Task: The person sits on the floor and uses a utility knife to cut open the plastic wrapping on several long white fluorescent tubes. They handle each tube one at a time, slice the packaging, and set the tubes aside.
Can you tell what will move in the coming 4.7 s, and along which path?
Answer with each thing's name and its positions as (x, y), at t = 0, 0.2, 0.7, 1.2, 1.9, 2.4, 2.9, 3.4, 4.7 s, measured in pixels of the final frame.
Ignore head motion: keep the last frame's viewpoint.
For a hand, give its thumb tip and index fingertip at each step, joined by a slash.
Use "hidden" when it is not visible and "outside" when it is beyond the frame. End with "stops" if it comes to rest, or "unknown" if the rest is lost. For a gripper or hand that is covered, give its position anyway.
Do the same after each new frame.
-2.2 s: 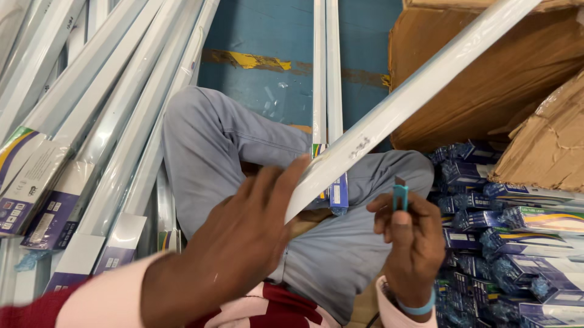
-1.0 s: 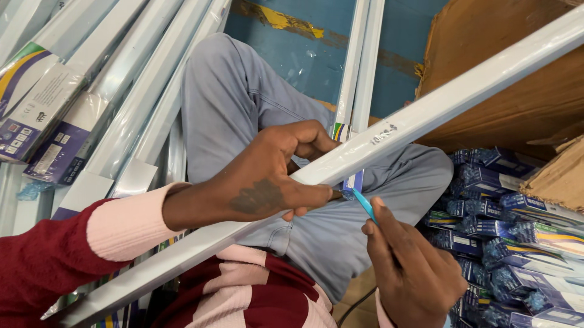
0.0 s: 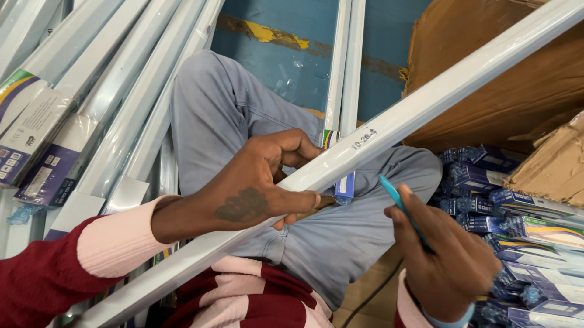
blue utility knife: (396, 199) (359, 195) (355, 192) (379, 178) (363, 191) (400, 168) (430, 169) (422, 172) (358, 189)
wrapped white tube light: (338, 160) (337, 160) (336, 159) (338, 160) (338, 160) (338, 159) (347, 153) (349, 146) (313, 132)
left hand: (318, 201)/(323, 175) (320, 202)/(322, 174) (324, 203)/(324, 176) (322, 204)/(325, 173) (318, 201)/(324, 174) (321, 203)/(325, 175) (345, 196)/(339, 131) (337, 154)/(322, 143) (284, 151)/(313, 146)
right hand: (391, 203)/(410, 185) (376, 211)/(382, 191) (370, 205)/(374, 186) (401, 185)/(396, 175) (375, 202)/(382, 191) (425, 172)/(419, 164) (435, 173)/(453, 161) (422, 175)/(443, 163) (358, 202)/(367, 175)

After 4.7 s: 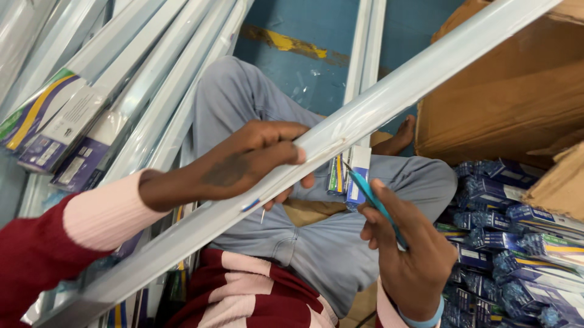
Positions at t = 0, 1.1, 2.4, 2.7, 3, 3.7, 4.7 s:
blue utility knife: (370, 195) (322, 192) (346, 122) (345, 121) (350, 124) (249, 178) (379, 144)
wrapped white tube light: (328, 138) (329, 140) (309, 142) (309, 140) (311, 140) (263, 46) (387, 65)
wrapped white tube light: (151, 35) (151, 35) (151, 35) (151, 35) (151, 35) (151, 35) (188, 1)
left hand: (301, 155)/(328, 152) (316, 139)/(336, 150) (263, 156)/(264, 141) (274, 167)/(270, 151) (276, 169)/(258, 156) outside (193, 48)/(170, 28)
right hand: (371, 208)/(380, 181) (349, 200)/(333, 195) (322, 112)/(332, 90) (321, 113)/(330, 92) (325, 113)/(339, 88) (223, 198)/(260, 137) (365, 145)/(375, 142)

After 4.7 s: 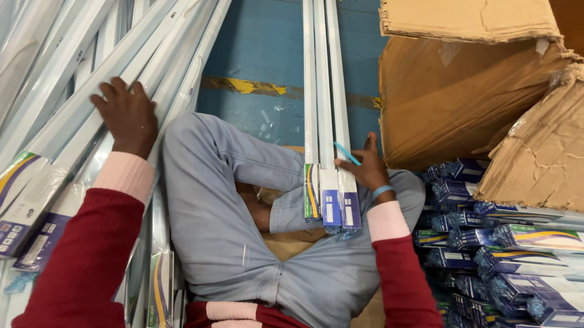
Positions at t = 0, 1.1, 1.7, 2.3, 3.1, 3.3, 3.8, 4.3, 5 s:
blue utility knife: (348, 155) (383, 161) (387, 141) (357, 195) (348, 188) (370, 168) (371, 183) (328, 171) (351, 175)
wrapped white tube light: (339, 82) (325, 78) stops
wrapped white tube light: (141, 64) (215, 100) (322, 148) (305, 160) (295, 163) (299, 162) (295, 162) stops
left hand: (156, 102)/(130, 89) (177, 209)/(129, 179) (238, 221)/(228, 196) (286, 182)/(304, 145) (285, 186)/(305, 146) stops
right hand: (335, 159)/(345, 154) (360, 166)/(355, 153) (359, 143)/(362, 127) (364, 211)/(363, 189) (358, 205)/(361, 184) (379, 186)/(385, 166) (381, 192)/(389, 173) (345, 183)/(345, 163) (364, 181)/(366, 165)

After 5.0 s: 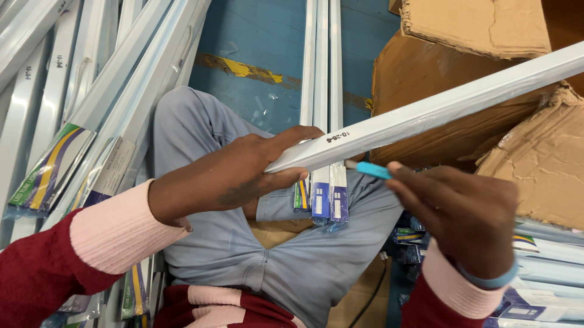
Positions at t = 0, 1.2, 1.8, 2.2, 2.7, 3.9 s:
blue utility knife: (375, 170) (438, 137) (420, 112) (431, 111) (368, 161) (396, 150)
wrapped white tube light: (327, 149) (365, 139) (349, 132) (340, 134) (332, 137) (337, 140)
left hand: (311, 175)/(326, 136) (347, 167)/(372, 125) (335, 114)/(340, 101) (304, 162)/(308, 110) (326, 134)/(336, 124) (328, 148)/(333, 131)
right hand: (387, 178)/(392, 162) (417, 142)/(448, 115) (399, 106)/(423, 84) (408, 112)/(433, 83) (376, 171)/(384, 149) (406, 157)/(416, 143)

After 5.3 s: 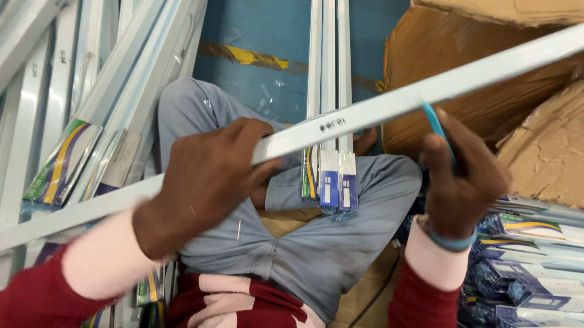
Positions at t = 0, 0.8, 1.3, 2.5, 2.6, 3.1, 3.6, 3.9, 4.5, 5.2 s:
blue utility knife: (435, 126) (283, 197) (303, 191) (375, 151) (373, 149) (375, 157) (454, 247) (279, 236) (329, 161) (311, 156)
wrapped white tube light: (319, 129) (323, 160) (337, 168) (337, 166) (335, 167) (340, 168) (300, 91) (275, 30) (323, 71) (320, 60)
wrapped white tube light: (162, 56) (162, 56) (162, 56) (162, 56) (162, 56) (162, 56) (162, 56) (170, 53) (184, 48) (200, 36)
left hand: (270, 172)/(264, 140) (267, 188)/(253, 164) (279, 193)/(265, 169) (275, 169)/(258, 166) (277, 160)/(258, 165) (315, 234)/(295, 209) (265, 146)/(246, 90) outside (187, 90)/(168, 88) (195, 132)/(171, 95)
right hand: (429, 132)/(443, 112) (297, 212)/(305, 197) (311, 208)/(318, 191) (373, 139)/(378, 146) (369, 138)/(378, 148) (370, 139)/(378, 152) (425, 237)/(397, 233) (214, 305)/(247, 235) (299, 180)/(318, 173) (300, 176)/(317, 171)

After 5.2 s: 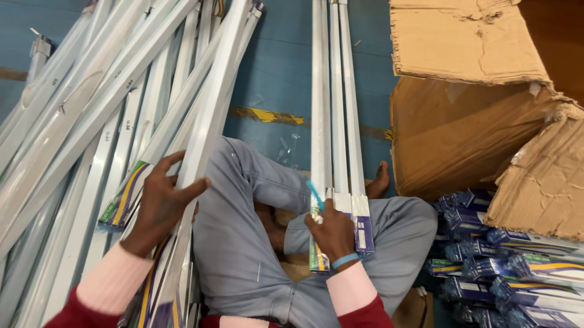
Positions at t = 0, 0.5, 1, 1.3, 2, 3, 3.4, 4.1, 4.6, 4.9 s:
blue utility knife: (316, 196) (319, 176) (372, 178) (506, 151) (388, 197) hidden hidden (414, 196) (366, 164) (368, 164)
wrapped white tube light: (210, 109) (219, 130) (316, 161) (393, 160) (351, 179) (250, 210) (235, 269) (273, 175) (281, 177) (284, 178)
left hand: (207, 184)/(189, 155) (215, 225)/(201, 187) (238, 304)/(229, 253) (253, 308)/(241, 288) (265, 238)/(266, 194) (314, 194)/(332, 177) (312, 242)/(326, 209) (264, 221)/(260, 170) (268, 199)/(291, 165) (275, 202)/(292, 169)
right hand: (307, 215)/(323, 210) (306, 188)/(324, 196) (321, 192)/(346, 189) (434, 153)/(461, 153) (325, 209)/(344, 178) (301, 174)/(307, 165) (333, 178)/(337, 172) (417, 199)/(420, 187) (392, 168)/(371, 165) (401, 169)/(377, 169)

